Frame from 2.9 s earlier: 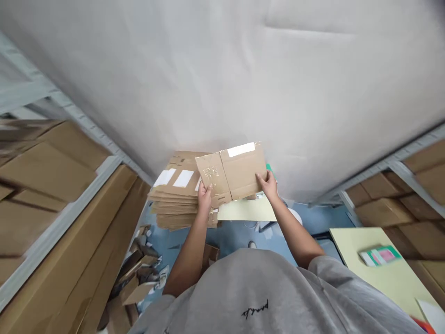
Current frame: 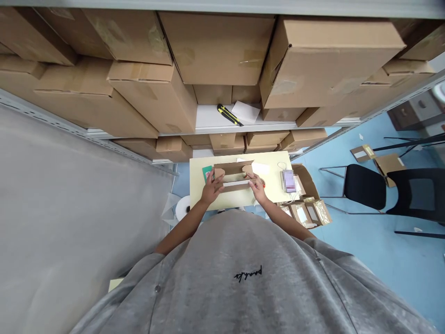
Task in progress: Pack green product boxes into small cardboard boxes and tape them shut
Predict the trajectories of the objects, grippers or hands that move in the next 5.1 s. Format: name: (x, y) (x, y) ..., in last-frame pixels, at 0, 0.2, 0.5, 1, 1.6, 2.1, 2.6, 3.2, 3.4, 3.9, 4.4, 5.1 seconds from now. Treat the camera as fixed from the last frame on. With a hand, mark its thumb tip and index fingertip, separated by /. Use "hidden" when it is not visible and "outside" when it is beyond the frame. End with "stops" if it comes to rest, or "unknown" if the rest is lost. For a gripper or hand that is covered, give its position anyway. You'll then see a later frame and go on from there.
small brown cardboard box: (233, 176) (234, 176) (236, 177) (238, 179) (228, 184) (231, 182) (234, 181) (233, 192) (235, 191) (234, 186) (233, 188) (230, 188)
orange and blue tape dispenser: (263, 184) (263, 184) (263, 184) (263, 184) (263, 184) (252, 182) (254, 179) (253, 179) (253, 177) (253, 170) (250, 177) (239, 182)
left hand: (225, 186)/(224, 175) (222, 182)/(219, 172) (226, 182)/(213, 165) (231, 192)/(228, 175) (220, 197)/(217, 182) (223, 194)/(221, 181) (224, 193)/(222, 177) (222, 205)/(225, 186) (225, 204)/(228, 187) (231, 197)/(229, 181) (230, 194)/(233, 182) (225, 181)/(229, 180)
right hand: (249, 181)/(245, 176) (249, 179)/(250, 172) (249, 180)/(254, 165) (251, 179)/(250, 169) (239, 184)/(238, 174) (252, 186)/(254, 180) (255, 183)/(256, 182) (254, 186)/(256, 183) (254, 184)/(256, 181) (255, 174)/(257, 176) (248, 187)/(251, 181) (240, 192)/(241, 182)

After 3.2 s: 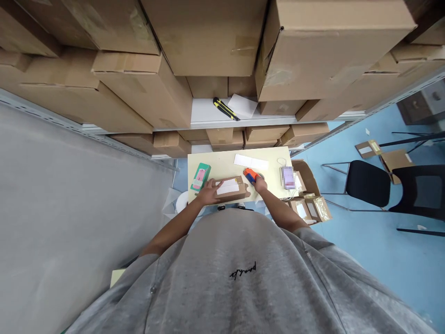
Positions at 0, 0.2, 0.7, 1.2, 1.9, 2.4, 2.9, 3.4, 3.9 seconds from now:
small brown cardboard box: (229, 188) (231, 187) (227, 183) (222, 187) (217, 189) (212, 189) stops
orange and blue tape dispenser: (251, 175) (252, 174) (250, 167) (244, 175) (233, 180) (230, 180) (230, 178) (230, 179) (236, 173)
left hand: (219, 201)/(222, 182) (223, 201)/(225, 183) (228, 194)/(227, 177) (227, 190)/(230, 178) (222, 178)/(226, 177) (218, 176)/(219, 179) (216, 176)/(212, 179) (213, 181)/(208, 183) (214, 180)/(210, 183)
right hand: (253, 183)/(254, 179) (253, 180)/(255, 177) (252, 171)/(255, 172) (244, 184)/(248, 178) (237, 188)/(238, 179) (237, 189)/(237, 178) (238, 186)/(238, 177) (239, 186)/(238, 177) (242, 181)/(246, 175)

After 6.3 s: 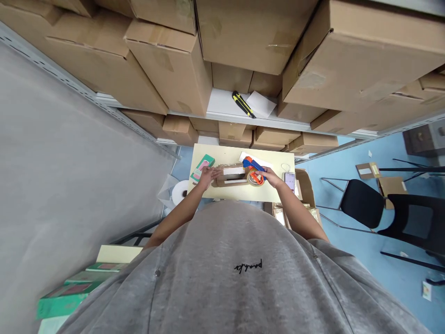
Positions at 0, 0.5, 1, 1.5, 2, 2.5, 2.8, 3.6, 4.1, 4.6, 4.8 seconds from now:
small brown cardboard box: (231, 175) (231, 175) (231, 175) (229, 172) (229, 168) (229, 168) (229, 168) (234, 167) (236, 167) stops
orange and blue tape dispenser: (254, 172) (252, 177) (251, 174) (252, 171) (250, 171) (251, 167) (250, 170) (253, 167) (254, 167) (262, 168) (265, 171)
left hand: (216, 166)/(211, 168) (214, 164)/(211, 168) (211, 174)/(206, 177) (215, 174)/(211, 178) (211, 170)/(206, 173) (220, 167)/(211, 167) (217, 167)/(209, 167) unknown
right hand: (255, 174)/(255, 173) (254, 178)/(253, 177) (253, 177)/(250, 174) (254, 176)/(250, 172) (252, 176)/(250, 172) (252, 174)/(251, 169) (252, 172)/(251, 170) (254, 173)/(257, 171) (254, 174)/(258, 170) (264, 176)/(266, 170) (267, 180)/(266, 167)

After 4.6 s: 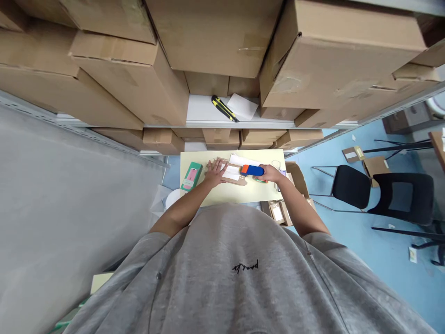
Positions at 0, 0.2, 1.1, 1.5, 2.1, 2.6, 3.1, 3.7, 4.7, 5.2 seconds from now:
small brown cardboard box: (228, 173) (230, 172) (231, 171) (232, 171) (232, 171) (232, 172) (247, 165) (227, 179) (222, 183) (221, 182)
orange and blue tape dispenser: (253, 171) (256, 173) (254, 173) (260, 176) (261, 178) (267, 184) (268, 175) (255, 178) (254, 184) (254, 186)
left hand: (226, 183)/(228, 164) (224, 180)/(228, 164) (239, 184)/(242, 165) (239, 183)/(243, 166) (239, 184)/(243, 167) (240, 184)/(243, 167) (235, 178)/(229, 154) (218, 192)/(203, 172) (209, 196)/(206, 196) (204, 185)/(199, 180)
right hand: (256, 179)/(257, 172) (259, 182)/(257, 169) (257, 180)/(259, 168) (261, 181)/(261, 167) (265, 183)/(260, 171) (266, 185)/(262, 177) (266, 181)/(272, 174) (255, 184)/(260, 172) (254, 195)/(254, 183) (233, 186)/(236, 178)

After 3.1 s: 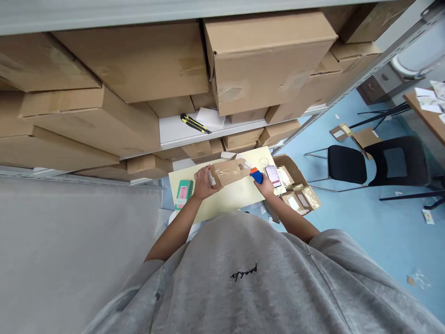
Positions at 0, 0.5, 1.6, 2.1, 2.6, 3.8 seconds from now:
small brown cardboard box: (227, 173) (211, 190) (212, 195) (208, 194) (209, 201) (219, 235)
orange and blue tape dispenser: (257, 175) (245, 181) (246, 187) (246, 189) (246, 189) hidden
left hand: (222, 186)/(210, 165) (210, 204)/(190, 188) (203, 210)/(201, 210) (195, 200)/(190, 197) (196, 203)/(196, 200) outside
right hand: (255, 181)/(260, 173) (246, 187)/(248, 174) (248, 197)/(246, 185) (223, 194)/(225, 185) (223, 211)/(225, 186) (213, 323)/(209, 331)

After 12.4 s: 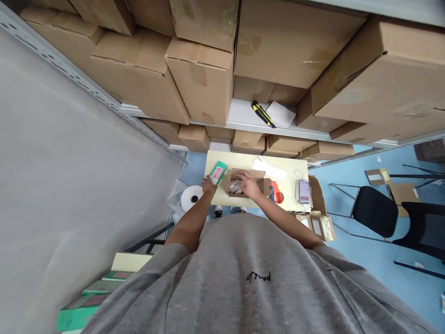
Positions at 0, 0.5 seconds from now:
green product box: (217, 173) (232, 164)
bunch of white packing paper: (236, 187) (247, 188)
left hand: (217, 186)/(210, 178) (221, 179)/(220, 165)
right hand: (241, 182)/(234, 176) (264, 170)/(260, 165)

